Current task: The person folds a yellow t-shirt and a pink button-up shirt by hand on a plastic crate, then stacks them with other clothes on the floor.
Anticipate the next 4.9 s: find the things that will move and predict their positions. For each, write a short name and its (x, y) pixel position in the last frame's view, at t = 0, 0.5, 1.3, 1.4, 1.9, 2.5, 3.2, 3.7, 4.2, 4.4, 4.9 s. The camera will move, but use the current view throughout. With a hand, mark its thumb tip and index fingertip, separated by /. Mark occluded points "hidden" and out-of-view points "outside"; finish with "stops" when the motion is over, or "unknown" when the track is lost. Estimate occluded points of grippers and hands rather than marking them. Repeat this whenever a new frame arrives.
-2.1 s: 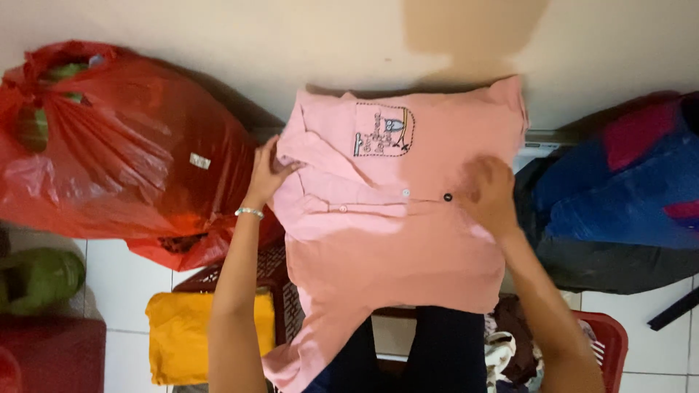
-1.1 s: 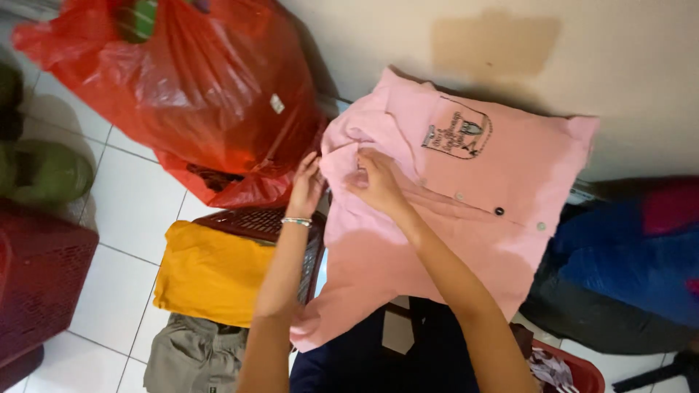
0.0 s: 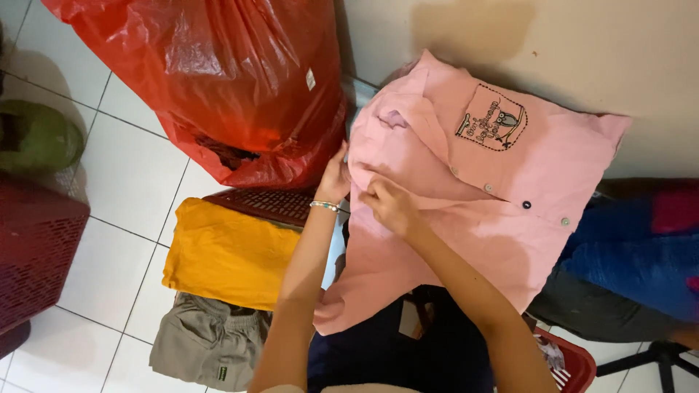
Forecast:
pink button-up shirt: (467, 196) (469, 191) (477, 186) (476, 185) (474, 171) (474, 179) (480, 189) stops
left hand: (347, 150)/(357, 144) (356, 156)/(353, 155) (383, 118)/(386, 97) (373, 112)/(379, 100) (370, 112)/(378, 97) (381, 195)/(387, 175) (393, 163)/(394, 134) (393, 164)/(393, 156) (392, 161)/(387, 135) (392, 160)/(394, 140) (391, 156)/(386, 144)
right hand: (370, 200)/(361, 198) (395, 116)/(394, 93) (413, 125)/(425, 109) (401, 137)/(410, 120) (410, 150)/(414, 130) (513, 206)/(521, 193) (517, 203)/(520, 194) (492, 209)/(500, 200) (512, 205)/(515, 194) (524, 207)/(527, 198) (565, 221)/(569, 210)

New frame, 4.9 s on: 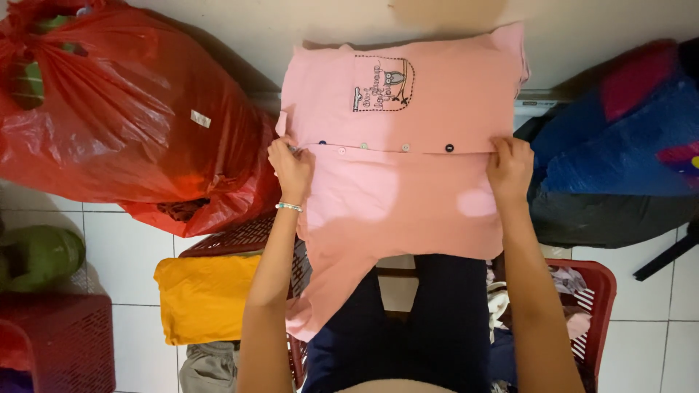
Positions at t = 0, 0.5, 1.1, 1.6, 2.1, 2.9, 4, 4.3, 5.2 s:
pink button-up shirt: (399, 153) (402, 151) (401, 147) (403, 149) (402, 152) (406, 155) (392, 154) (396, 145) (399, 115)
left hand: (307, 153)/(295, 144) (299, 146)/(288, 137) (307, 148)/(298, 131) (308, 148)/(294, 136) (304, 156)/(294, 145) (288, 161)/(289, 163) (278, 301)/(286, 293) (221, 166)/(230, 154) (285, 172)/(285, 169)
right hand: (498, 150)/(495, 138) (519, 139)/(526, 136) (479, 152)/(483, 148) (505, 140)/(525, 129) (523, 156)/(526, 149) (480, 187)/(477, 184) (515, 259)/(529, 245) (563, 185)/(560, 174) (503, 178)/(503, 171)

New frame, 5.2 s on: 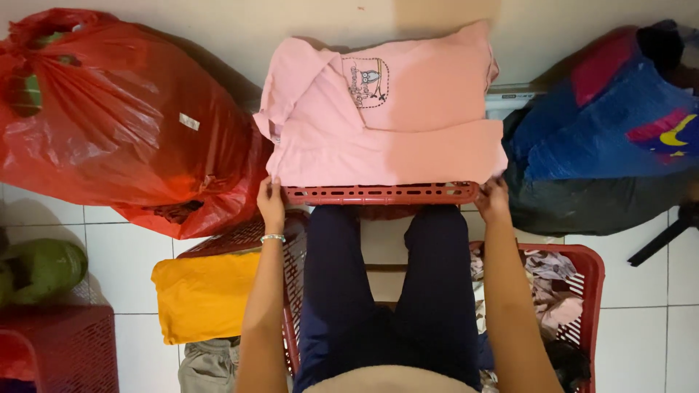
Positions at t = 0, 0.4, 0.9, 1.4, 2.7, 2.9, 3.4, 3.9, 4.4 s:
pink button-up shirt: (384, 120) (388, 120) (380, 122) (379, 119) (389, 129) (391, 129) (382, 123) (377, 140) (371, 163)
left hand: (277, 180)/(277, 178) (268, 179)/(273, 183) (277, 167)/(270, 169) (297, 171)/(283, 152) (285, 185)/(271, 181) (294, 193)/(276, 187) (296, 186)/(275, 182) (297, 191)/(275, 187) (335, 211)/(355, 200)
right hand: (489, 175)/(489, 169) (550, 163)/(537, 161) (473, 131)/(480, 119) (459, 130)/(472, 116) (506, 179)/(523, 169) (509, 177)/(526, 170) (304, 137)/(294, 119) (312, 137)/(304, 121) (411, 273)/(406, 276)

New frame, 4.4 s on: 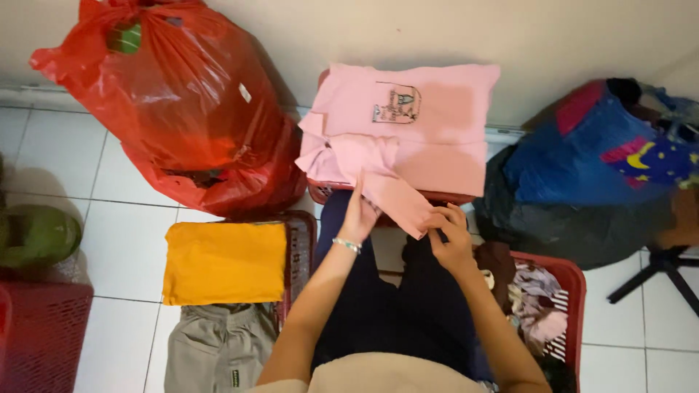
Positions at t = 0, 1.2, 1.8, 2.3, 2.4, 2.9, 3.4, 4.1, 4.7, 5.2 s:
pink button-up shirt: (402, 133) (415, 135) (411, 136) (414, 133) (413, 133) (414, 131) (414, 124) (407, 122) (412, 111) (411, 121)
left hand: (360, 180)/(377, 178) (409, 247)/(403, 230) (399, 280)/(401, 257) (396, 267)/(397, 259) (401, 273)/(404, 265) (404, 257)/(406, 252) (336, 158)/(338, 165) (329, 157)/(325, 171) (376, 158)/(374, 152) (393, 155)/(397, 134)
right hand: (429, 224)/(426, 224) (415, 233)/(417, 213) (418, 264)/(423, 245) (417, 262)/(425, 237) (412, 266)/(418, 237) (469, 230)/(475, 211) (549, 147)/(556, 136) (515, 160)/(522, 154) (466, 149)/(484, 130) (482, 155)/(497, 145)

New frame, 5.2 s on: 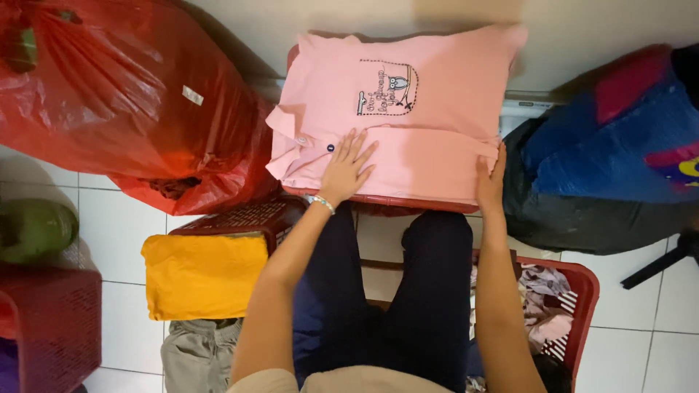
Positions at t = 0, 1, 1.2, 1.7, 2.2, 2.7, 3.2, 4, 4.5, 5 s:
pink button-up shirt: (395, 120) (400, 114) (399, 120) (391, 118) (393, 146) (381, 135) (400, 143) (386, 143) (374, 182) (371, 217)
left hand: (373, 166)/(377, 141) (304, 41)/(294, 35) (313, 45)/(302, 46) (286, 81)/(283, 81) (302, 144)/(296, 137) (280, 119)/(277, 107) (297, 112)/(295, 103) (330, 284)/(322, 250) (314, 326)/(317, 317) (310, 375)/(313, 370)
right hand: (482, 158)/(501, 143) (473, 43)/(478, 29) (468, 47)/(470, 34) (510, 86)/(515, 74) (499, 178)/(504, 170) (476, 102)/(487, 96) (359, 66)/(361, 68) (353, 262)/(344, 245) (350, 312)/(349, 289) (351, 357)/(344, 344)

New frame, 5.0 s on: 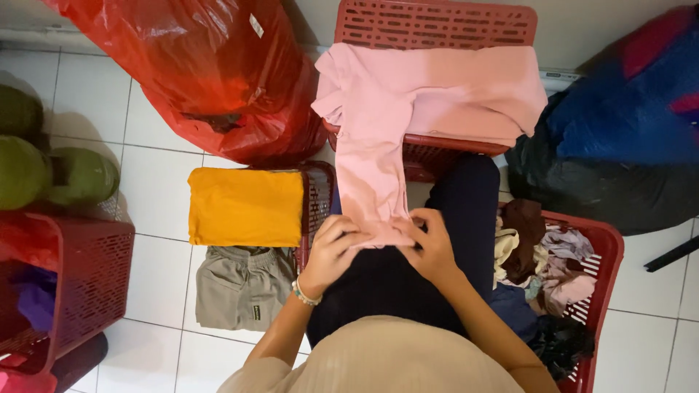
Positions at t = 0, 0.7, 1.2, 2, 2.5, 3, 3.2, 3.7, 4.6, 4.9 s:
pink button-up shirt: (426, 96) (438, 93) (426, 107) (417, 92) (420, 88) (416, 82) (425, 87) (427, 94) (422, 92) (428, 103)
left hand: (363, 244)/(369, 235) (378, 158)/(369, 129) (389, 87)/(386, 64) (327, 49)/(322, 47) (328, 39)/(325, 37) (361, 54)/(357, 35) (357, 55)/(352, 31) (352, 53)/(346, 27) (388, 139)/(395, 128) (391, 145)/(394, 138)
right hand: (397, 240)/(394, 221) (452, 151)/(445, 147) (482, 84)/(492, 59) (501, 66)/(522, 42) (421, 51)/(422, 37) (403, 38)/(410, 31) (420, 36)/(437, 24) (525, 66)/(525, 74) (409, 169)/(416, 155) (396, 179)/(405, 158)

